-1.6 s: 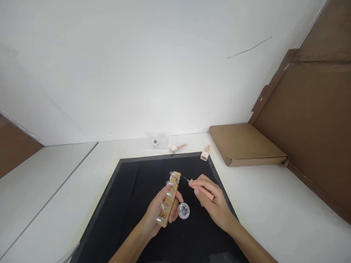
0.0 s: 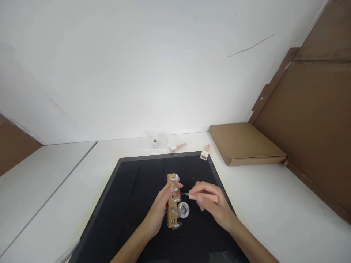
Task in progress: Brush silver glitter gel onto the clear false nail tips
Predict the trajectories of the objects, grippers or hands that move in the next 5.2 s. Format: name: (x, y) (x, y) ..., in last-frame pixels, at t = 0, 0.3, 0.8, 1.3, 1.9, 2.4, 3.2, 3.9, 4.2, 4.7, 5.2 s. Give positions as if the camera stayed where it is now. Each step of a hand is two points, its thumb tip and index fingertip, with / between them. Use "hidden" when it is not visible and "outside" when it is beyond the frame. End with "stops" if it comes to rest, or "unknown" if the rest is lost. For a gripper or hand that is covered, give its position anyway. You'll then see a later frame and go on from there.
left hand: (175, 184)/(182, 187) (178, 184)/(184, 189) (178, 185)/(185, 189) (179, 185)/(185, 190) (179, 184)/(185, 190) (178, 182)/(183, 187) (179, 184)/(183, 190) (180, 186)/(185, 189) (181, 187)/(186, 190) (182, 189)/(186, 188) (182, 190)/(184, 188)
right hand: (196, 195)/(189, 197) (192, 202)/(184, 199) (190, 195)/(183, 196) (190, 196)/(183, 199) (191, 200)/(183, 199) (193, 200)/(184, 201) (193, 197)/(188, 200) (193, 197)/(188, 202) (196, 194)/(191, 202) (192, 196)/(186, 200) (193, 192)/(188, 198)

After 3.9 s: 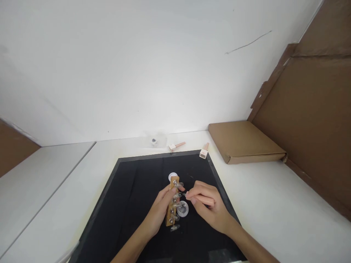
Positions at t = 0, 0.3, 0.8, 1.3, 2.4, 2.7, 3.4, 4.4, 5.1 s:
pink-handled gel brush: (199, 198) (200, 197) (197, 198) (199, 196) (200, 193) (200, 192) (201, 189) stops
left hand: (178, 185)/(183, 189) (179, 187)/(184, 190) (180, 189)/(184, 188) (180, 190)/(182, 187) (180, 195)/(183, 191) (179, 194)/(183, 192) (180, 194)/(178, 195) (177, 191)/(175, 193) (166, 183)/(171, 183)
right hand: (191, 197)/(186, 201) (194, 194)/(189, 202) (190, 195)/(184, 200) (191, 191)/(186, 197) (191, 187)/(188, 198) (192, 187)/(189, 198) (195, 183)/(188, 191) (194, 181)/(189, 190) (197, 180)/(190, 191)

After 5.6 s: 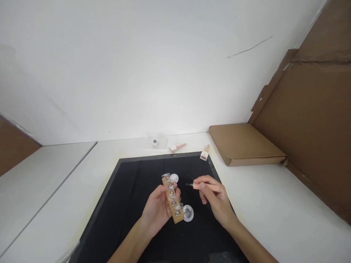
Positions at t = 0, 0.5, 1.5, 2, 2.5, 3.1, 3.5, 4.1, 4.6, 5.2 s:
wooden stand with clear nail tips: (173, 199) (176, 214) (173, 213) (168, 213) (168, 213) (169, 213) (170, 212) (171, 212) stops
left hand: (171, 186)/(176, 185) (176, 183)/(183, 203) (178, 184)/(181, 206) (178, 183)/(181, 201) (178, 183)/(183, 197) (179, 183)/(183, 196) (179, 184)/(185, 196) (178, 185)/(185, 197) (178, 186)/(182, 200) (181, 189)/(183, 202)
right hand: (199, 181)/(192, 185) (196, 189)/(192, 183) (195, 191)/(193, 192) (196, 190)/(193, 191) (194, 189)/(192, 191) (194, 190)/(191, 191) (195, 190)/(192, 191) (196, 188)/(194, 190) (197, 189)/(195, 189) (199, 188)/(196, 189)

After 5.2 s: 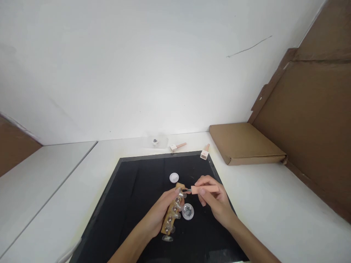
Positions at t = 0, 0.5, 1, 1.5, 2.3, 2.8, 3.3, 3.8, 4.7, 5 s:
left hand: (181, 188)/(183, 201) (182, 189)/(184, 203) (181, 189)/(185, 200) (180, 189)/(188, 194) (177, 190)/(187, 192) (177, 191)/(188, 194) (182, 193)/(190, 195) (179, 192)/(188, 192) (182, 196)/(188, 195) (181, 196)/(187, 193)
right hand: (199, 188)/(196, 189) (197, 189)/(194, 192) (197, 187)/(194, 192) (198, 186)/(194, 192) (199, 186)/(195, 192) (202, 185)/(196, 190) (200, 195)/(194, 196) (198, 187)/(196, 194) (198, 187)/(196, 196) (199, 184)/(198, 195)

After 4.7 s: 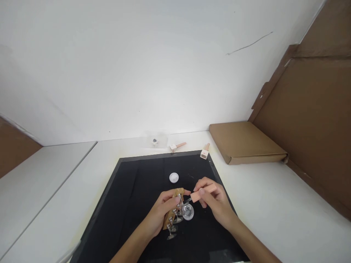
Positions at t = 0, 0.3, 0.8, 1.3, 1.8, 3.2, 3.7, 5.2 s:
wooden stand with clear nail tips: (173, 210) (173, 210) (173, 208) (172, 215) (175, 217) (175, 218) (171, 214) (173, 217)
pink-handled gel brush: (202, 193) (204, 190) (200, 192) (202, 186) (198, 188) (196, 188) (198, 186) (199, 186)
left hand: (181, 196)/(188, 194) (180, 196)/(186, 193) (180, 189)/(185, 192) (179, 187)/(184, 195) (180, 188)/(185, 188) (180, 186)/(179, 190) (175, 182)/(175, 187) (177, 186)/(177, 192)
right hand: (198, 186)/(195, 196) (199, 183)/(198, 195) (196, 190)/(191, 192) (198, 181)/(194, 188) (193, 185)/(189, 187) (190, 187)/(188, 188) (193, 184)/(189, 186) (195, 184)/(190, 188)

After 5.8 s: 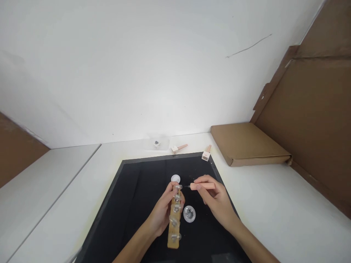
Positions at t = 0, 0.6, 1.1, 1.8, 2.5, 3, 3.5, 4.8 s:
wooden stand with clear nail tips: (175, 215) (182, 211) (185, 210) (185, 210) (184, 212) (182, 211) (182, 209) outside
pink-handled gel brush: (201, 186) (201, 188) (199, 188) (199, 190) (202, 188) (203, 188) (211, 178) hidden
left hand: (178, 187)/(179, 190) (183, 191)/(181, 183) (185, 191)/(181, 181) (183, 194)/(182, 181) (182, 197)/(181, 184) (180, 195)/(179, 183) (175, 197)/(174, 186) (193, 249)/(191, 233)
right hand: (196, 183)/(192, 190) (196, 185)/(191, 194) (194, 187)/(191, 196) (193, 187)/(192, 194) (196, 182)/(196, 195) (197, 185)/(194, 194) (203, 176)/(197, 172) unknown

